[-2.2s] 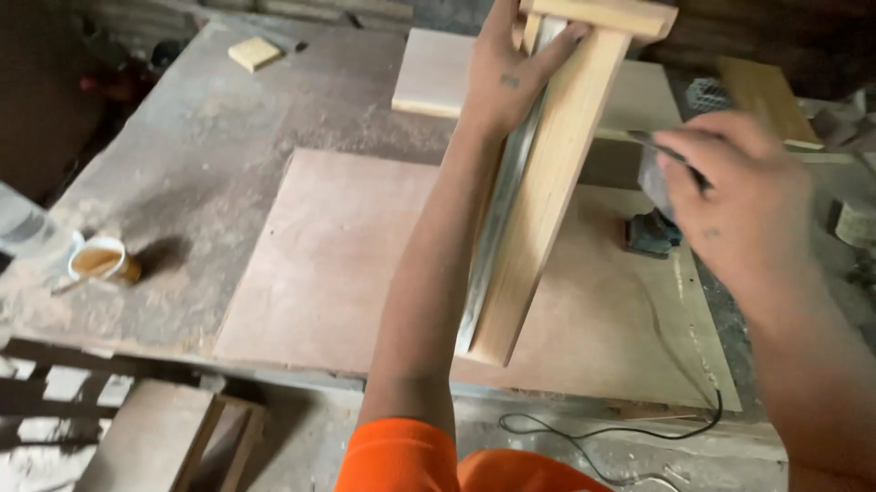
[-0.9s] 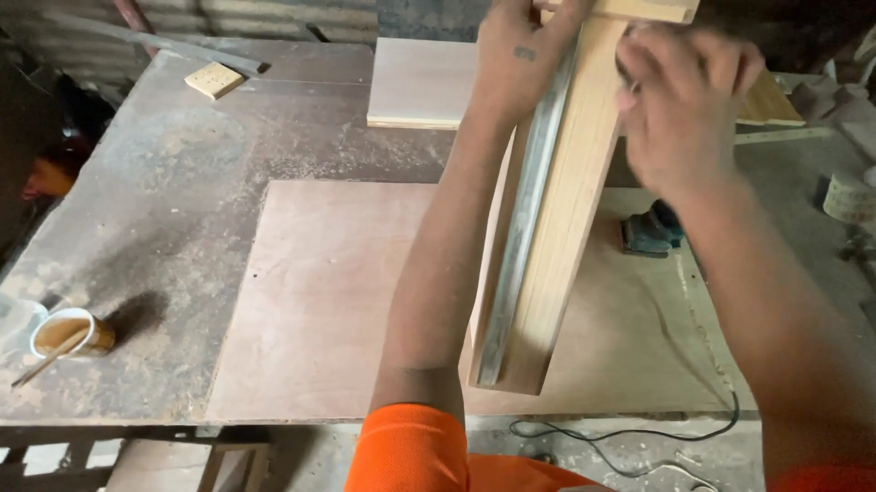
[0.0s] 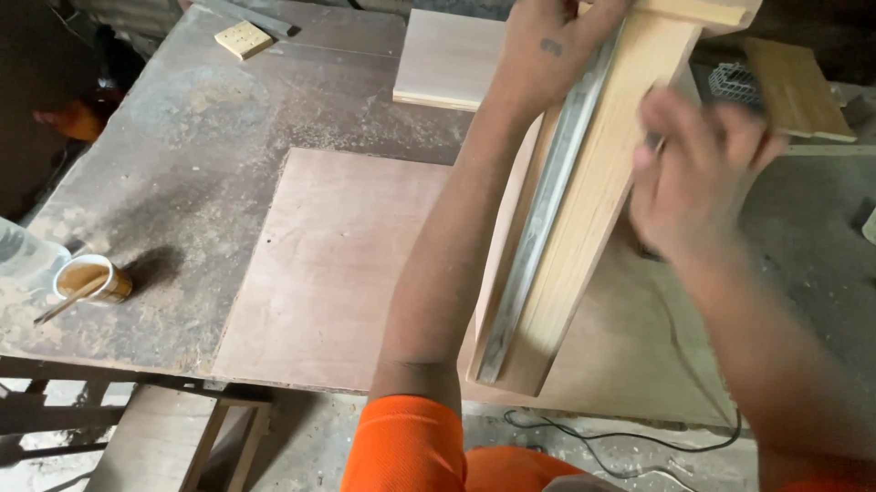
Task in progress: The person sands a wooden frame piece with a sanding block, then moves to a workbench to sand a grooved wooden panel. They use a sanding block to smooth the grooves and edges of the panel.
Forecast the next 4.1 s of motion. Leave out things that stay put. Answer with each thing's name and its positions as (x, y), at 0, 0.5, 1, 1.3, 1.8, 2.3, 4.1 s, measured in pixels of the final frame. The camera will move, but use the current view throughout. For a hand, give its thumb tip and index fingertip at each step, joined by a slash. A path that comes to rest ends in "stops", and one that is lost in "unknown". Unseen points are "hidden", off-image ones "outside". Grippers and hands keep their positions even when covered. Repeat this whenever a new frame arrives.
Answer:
wooden drawer with grooved front: (582, 191) (571, 199) (577, 207) (589, 229) (578, 231) (570, 229) hidden
dark gray sandpaper piece: (654, 134) (661, 143) (661, 158) (680, 161) (668, 161) (798, 161) (559, 391)
left hand: outside/(573, 17) (623, 2)/(605, 20) (632, 33)/(607, 49) (636, 66)/(595, 84) (646, 65)/(601, 82) (611, 61)/(567, 77) unknown
right hand: (651, 144)/(648, 101) (665, 166)/(657, 125) (658, 161)/(663, 126) (661, 176)/(664, 140) (678, 182)/(663, 127) (785, 196)/(779, 149) (571, 402)/(562, 386)

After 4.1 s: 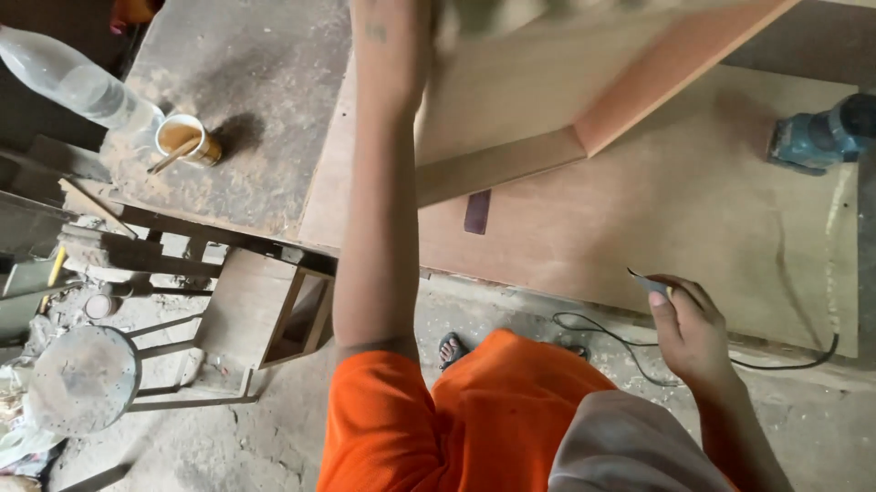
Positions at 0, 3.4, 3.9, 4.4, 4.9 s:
dark gray sandpaper piece: (649, 284) (258, 351) (356, 400) (482, 394) (509, 429)
wooden box stool: (263, 314) (244, 312) (365, 365) (515, 355) (548, 382)
right hand: (662, 295)/(652, 280) (628, 423)/(638, 401) outside outside outside

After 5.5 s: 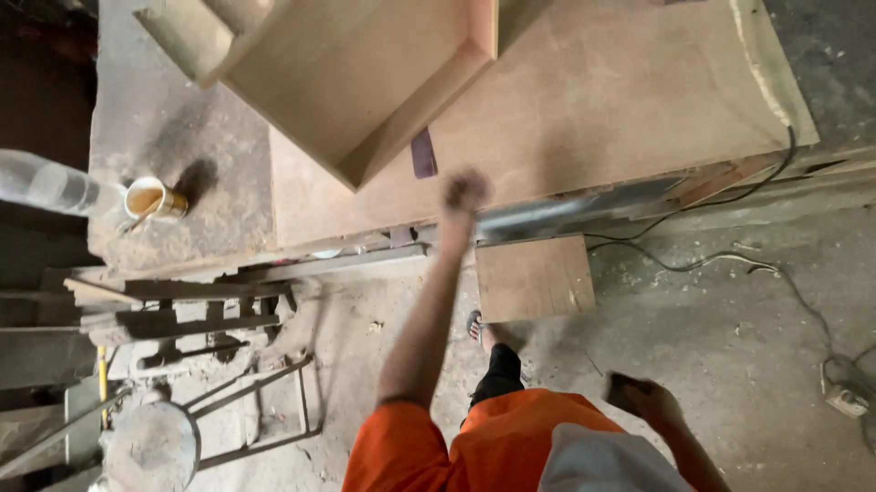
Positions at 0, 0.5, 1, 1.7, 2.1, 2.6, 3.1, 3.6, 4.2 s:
wooden drawer with grooved front: (349, 68) (314, 24) (527, 193) (553, 242) (560, 234) (563, 232) (566, 218) (564, 224) (569, 215)
dark gray sandpaper piece: (623, 392) (687, 368) (749, 345) (846, 474) (750, 410) (692, 402) (693, 381) (691, 395) (704, 399)
left hand: (481, 197)/(477, 185) outside (455, 212)/(471, 188) (549, 269)/(550, 268) (530, 258)/(538, 249) (470, 255)/(474, 247) (482, 259)/(482, 253) (486, 251)/(487, 249) (506, 263)/(516, 265)
right hand: (623, 390)/(625, 395) (674, 484)/(680, 487) (754, 344)/(757, 349) (839, 464)/(843, 469) (754, 406)/(759, 410) (697, 398)/(701, 403) (697, 381)/(702, 382) (698, 393)/(699, 395) (709, 397)/(711, 401)

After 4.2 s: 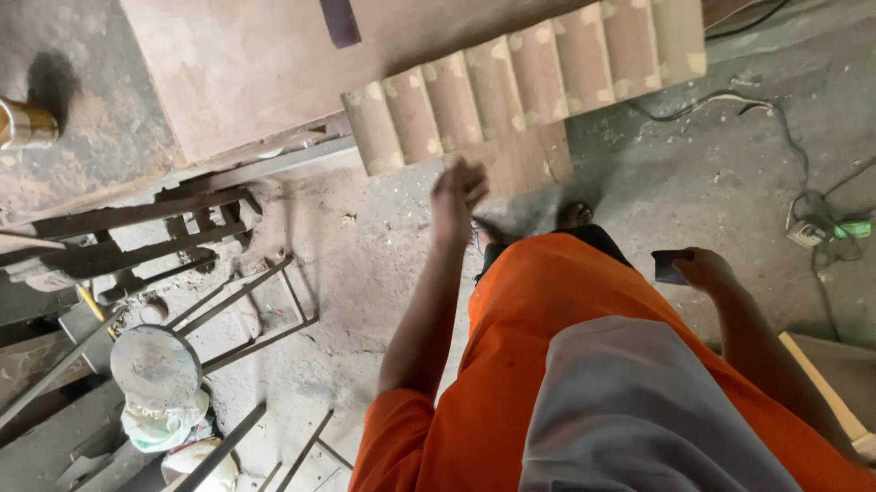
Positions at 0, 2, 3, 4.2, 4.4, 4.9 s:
wooden drawer with grooved front: (527, 82) (527, 82) (527, 82) (535, 79) (541, 76) (561, 64)
dark gray sandpaper piece: (672, 267) outside stops
right hand: (678, 263)/(680, 264) outside outside outside outside outside

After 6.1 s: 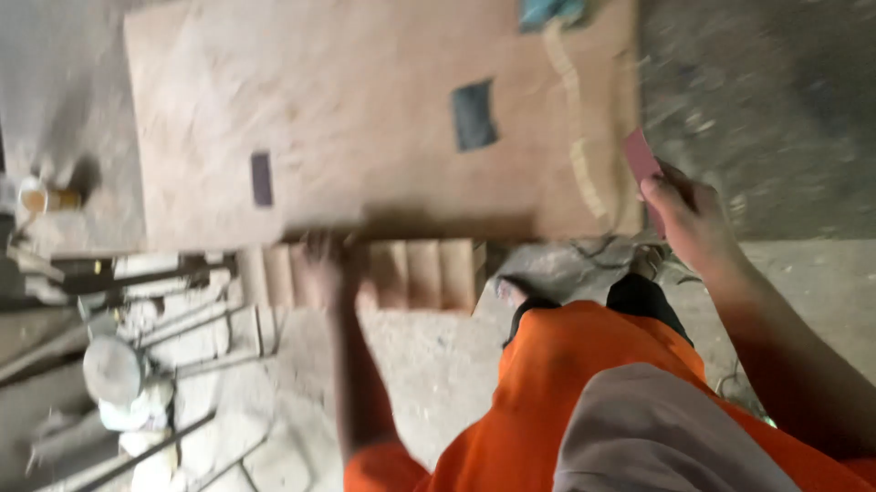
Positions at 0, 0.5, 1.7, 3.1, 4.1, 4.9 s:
red and cream sanding block: (645, 171) (435, 296) (442, 306) (437, 254) (443, 308) (454, 279)
right hand: (643, 192)/(638, 184) (434, 318)/(437, 288) (423, 320)/(437, 296) (424, 278)/(432, 265) (422, 312)/(432, 293) (429, 295)/(438, 282)

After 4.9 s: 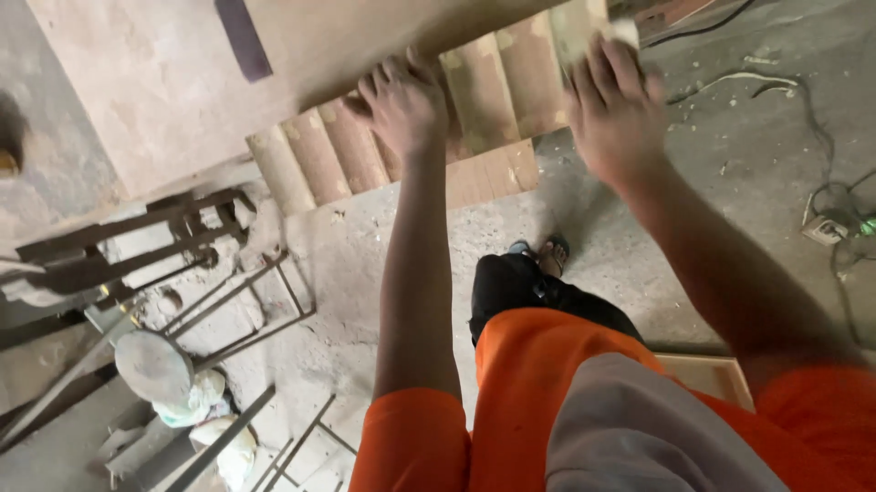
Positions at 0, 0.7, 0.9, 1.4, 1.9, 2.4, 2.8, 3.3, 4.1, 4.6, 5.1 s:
red and cream sanding block: (609, 41) (600, 88) (597, 90) (589, 97) (594, 67) (590, 87) (587, 102) (583, 120) (614, 95) (593, 12) (600, 25)
left hand: (412, 49)/(406, 70) (406, 48)/(400, 68) (407, 46)/(401, 67) (405, 49)/(402, 69) (417, 48)/(412, 68) (429, 57)/(418, 68) stops
right hand: (566, 87)/(575, 64) (556, 106)/(564, 78) unknown

